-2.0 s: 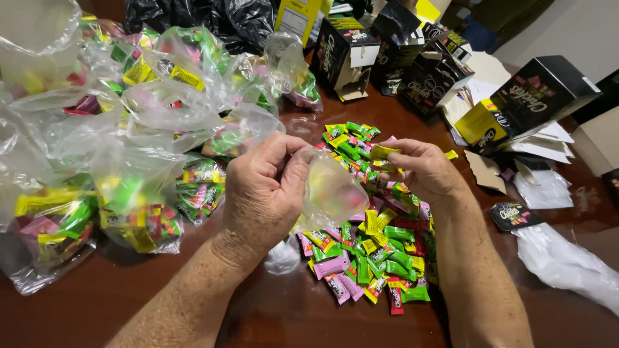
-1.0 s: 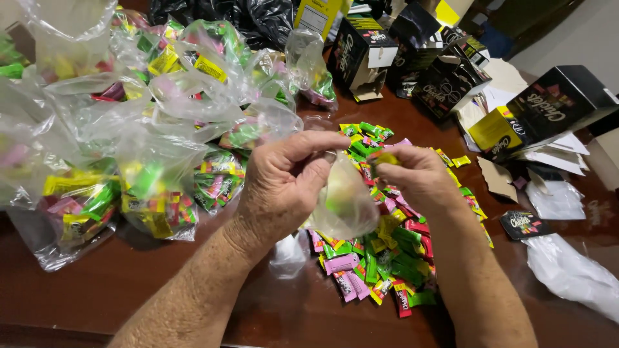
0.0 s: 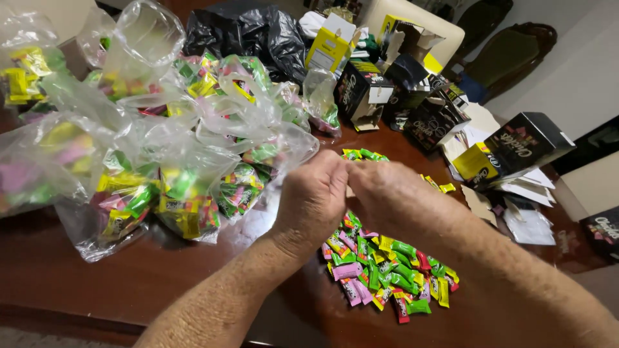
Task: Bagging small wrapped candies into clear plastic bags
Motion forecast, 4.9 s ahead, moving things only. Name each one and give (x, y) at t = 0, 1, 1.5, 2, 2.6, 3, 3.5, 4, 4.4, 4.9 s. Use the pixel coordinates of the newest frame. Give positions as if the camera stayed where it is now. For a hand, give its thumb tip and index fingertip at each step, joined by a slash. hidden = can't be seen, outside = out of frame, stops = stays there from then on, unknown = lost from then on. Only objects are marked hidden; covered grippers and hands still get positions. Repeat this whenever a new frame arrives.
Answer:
clear plastic bag: (346, 198) (360, 182) (360, 185) (360, 186) (362, 186) (362, 187) (354, 193) (347, 193) (341, 188) (344, 183)
bunch of pink and green candies: hidden (400, 178) (404, 173) (395, 179) (384, 197) (384, 195) (384, 193) hidden hidden hidden
left hand: (339, 158)/(344, 183) (342, 153)/(342, 171) (345, 156)/(340, 173) (345, 154)/(340, 174) (347, 157)/(342, 174) (350, 156)/(342, 174) (346, 157)/(342, 173) (337, 152)/(338, 172) (331, 145)/(332, 168) (331, 142)/(334, 158)
right hand: (349, 202)/(356, 189) (401, 176)/(395, 165) (401, 180)/(399, 167) (396, 184)/(391, 169) (376, 208)/(376, 202) (366, 234)/(369, 228) (389, 196)/(385, 189) (361, 171)/(354, 154) (348, 152)/(336, 138) (357, 211)/(356, 196)

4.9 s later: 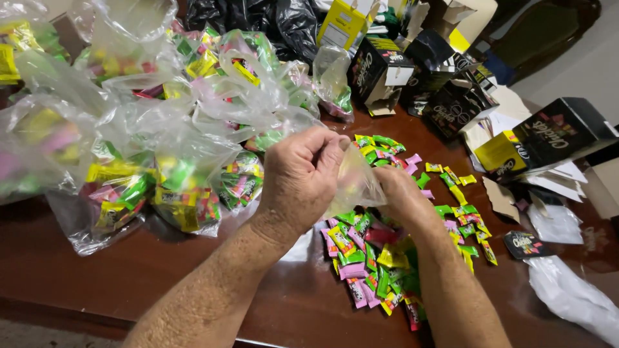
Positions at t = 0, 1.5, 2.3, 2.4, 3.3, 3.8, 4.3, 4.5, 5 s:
clear plastic bag: (354, 182) (374, 162) (524, 190) (531, 192) (326, 138) (309, 137) (320, 129) (324, 141) (358, 199)
left hand: (341, 134)/(343, 153) (313, 182)/(333, 162) (354, 201)/(369, 171) (356, 198)/(368, 165) (284, 114)/(292, 100) (280, 129)/(308, 133) (312, 131)/(327, 123) (313, 130)/(329, 122) (349, 161)/(355, 165)
right hand: (368, 205)/(367, 188) (407, 175)/(404, 182) (609, 178)/(572, 174) outside/(590, 171) (370, 204)/(382, 204) (361, 209)/(352, 200) (366, 171)/(376, 183) (341, 180)/(342, 175) (383, 174)/(380, 168)

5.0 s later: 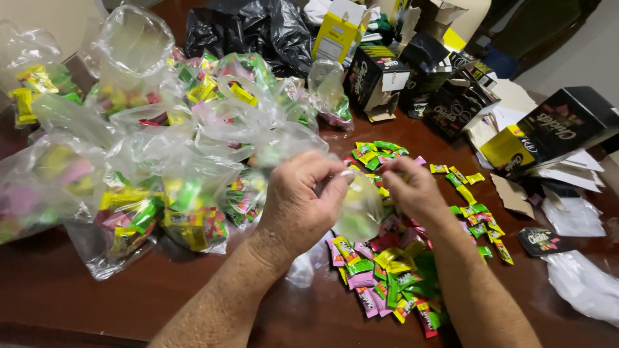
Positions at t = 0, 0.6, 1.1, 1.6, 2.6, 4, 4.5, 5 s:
clear plastic bag: (356, 208) (352, 250) (368, 242) (354, 199) (357, 203) (330, 199) (324, 173) (334, 181)
bunch of mixed wrapped candies: (385, 174) (361, 227) (373, 233) hidden hidden hidden hidden hidden
bunch of yellow and green candies: hidden hidden hidden hidden (409, 176) (359, 188) hidden hidden
left hand: (344, 171)/(350, 175) (362, 199)/(362, 211) (366, 199)/(364, 212) (339, 167)/(334, 181) (341, 169)/(345, 182) (334, 159)/(333, 178) (303, 142)/(314, 155) (316, 149)/(328, 161)
right hand: (385, 179)/(381, 174) (365, 234)/(361, 229) (362, 258)/(370, 209) (342, 260)/(327, 215) (406, 175)/(400, 163) (356, 214)/(352, 173) (357, 199)/(351, 157) (394, 187)/(398, 181)

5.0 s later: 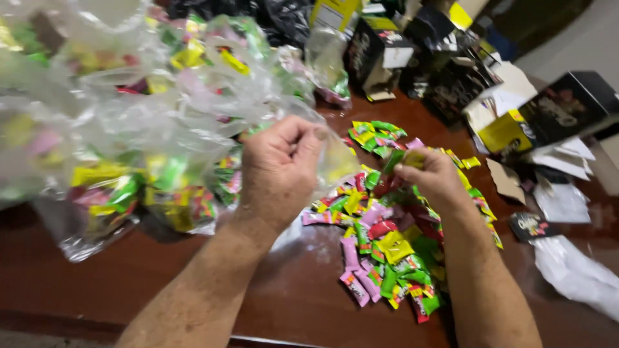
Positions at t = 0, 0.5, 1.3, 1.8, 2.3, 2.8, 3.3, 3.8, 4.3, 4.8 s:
clear plastic bag: (334, 162) (342, 169) (325, 173) (326, 160) (329, 165) (333, 171) (332, 172) (326, 170) (315, 164) (322, 169)
bunch of green and yellow candies: (401, 162) (420, 147) (326, 153) hidden hidden hidden hidden hidden hidden hidden
bunch of yellow wrapped candies: hidden hidden hidden hidden hidden (362, 143) (379, 139) (364, 100) hidden hidden
left hand: (315, 127)/(328, 141) (326, 137)/(335, 150) (312, 129)/(309, 152) (302, 122)/(308, 144) (309, 126)/(312, 146) (317, 130)/(318, 151) (317, 129)/(321, 150) (307, 125)/(313, 143) (292, 119)/(300, 134) (302, 124)/(311, 140)
right hand: (392, 170)/(397, 164) (441, 137)/(417, 135) (335, 185)/(336, 164) (354, 142)/(335, 124) (357, 166)/(348, 153) (357, 156)/(356, 154) (368, 146)/(366, 146) (335, 102)/(332, 103) (316, 196)/(305, 167) (376, 187)/(374, 162)

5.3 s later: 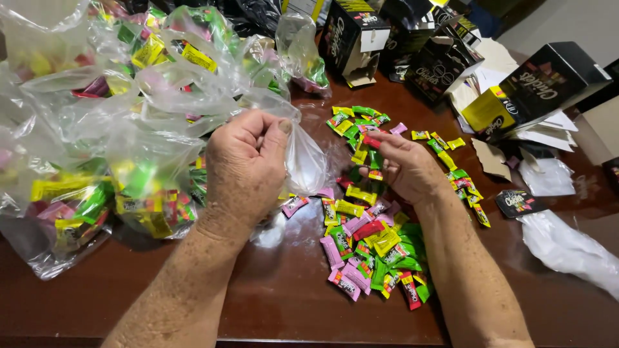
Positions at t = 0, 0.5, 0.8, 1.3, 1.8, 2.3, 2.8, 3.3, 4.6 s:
clear plastic bag: (304, 162) (307, 164) (308, 165) (308, 165) (286, 162) (280, 149) (284, 150) (290, 156) (263, 140)
bunch of red, yellow and green candies: (368, 147) (379, 144) (385, 140) (379, 135) (293, 154) hidden hidden hidden hidden
pink wrapped candy: (294, 205) (294, 205) (294, 205) (294, 205) (294, 205) (294, 205) (319, 186) (349, 162) hidden
left hand: (281, 124)/(290, 139) (285, 124)/(294, 140) (287, 126)/(296, 142) (290, 125)/(299, 142) (270, 117)/(279, 140) (257, 110)/(264, 133) (262, 111)/(267, 132) (273, 116)/(278, 140) (228, 92)/(244, 113)
right hand: (375, 144)/(366, 130) (372, 152)/(374, 133) (381, 145)/(383, 129) (376, 145)/(379, 128) (289, 163)/(291, 158) (319, 189)/(319, 182) (307, 198)/(308, 190) (359, 154)/(359, 147) (323, 189)/(298, 132)

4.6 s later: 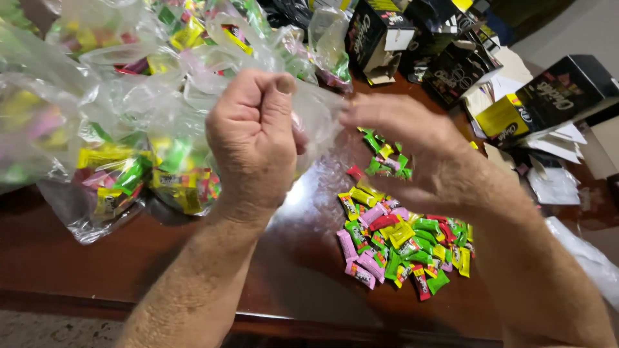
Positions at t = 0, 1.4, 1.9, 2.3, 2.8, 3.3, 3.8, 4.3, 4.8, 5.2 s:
clear plastic bag: (311, 126) (346, 159) (335, 162) (331, 166) (336, 166) (330, 152) (332, 154) (334, 160) (332, 155) (341, 157)
bunch of pink and red candies: hidden (413, 148) (349, 139) (340, 150) hidden hidden hidden hidden hidden hidden
left hand: (285, 77)/(294, 98) (339, 120)/(345, 131) (333, 119)/(343, 129) (327, 110)/(337, 126) (325, 114)/(337, 124) (308, 96)/(313, 119) (313, 96)/(315, 119) (321, 107)/(324, 129) (314, 96)/(323, 117) (324, 107)/(330, 125)
right hand: (362, 176)/(343, 121) (409, 158)/(410, 142) (347, 149)/(340, 132) (345, 151)/(332, 135) (330, 164)/(314, 156) (360, 167)/(356, 159) (323, 180)/(327, 170) (350, 146)/(341, 142) (357, 165)/(363, 116) (384, 169)/(386, 149)

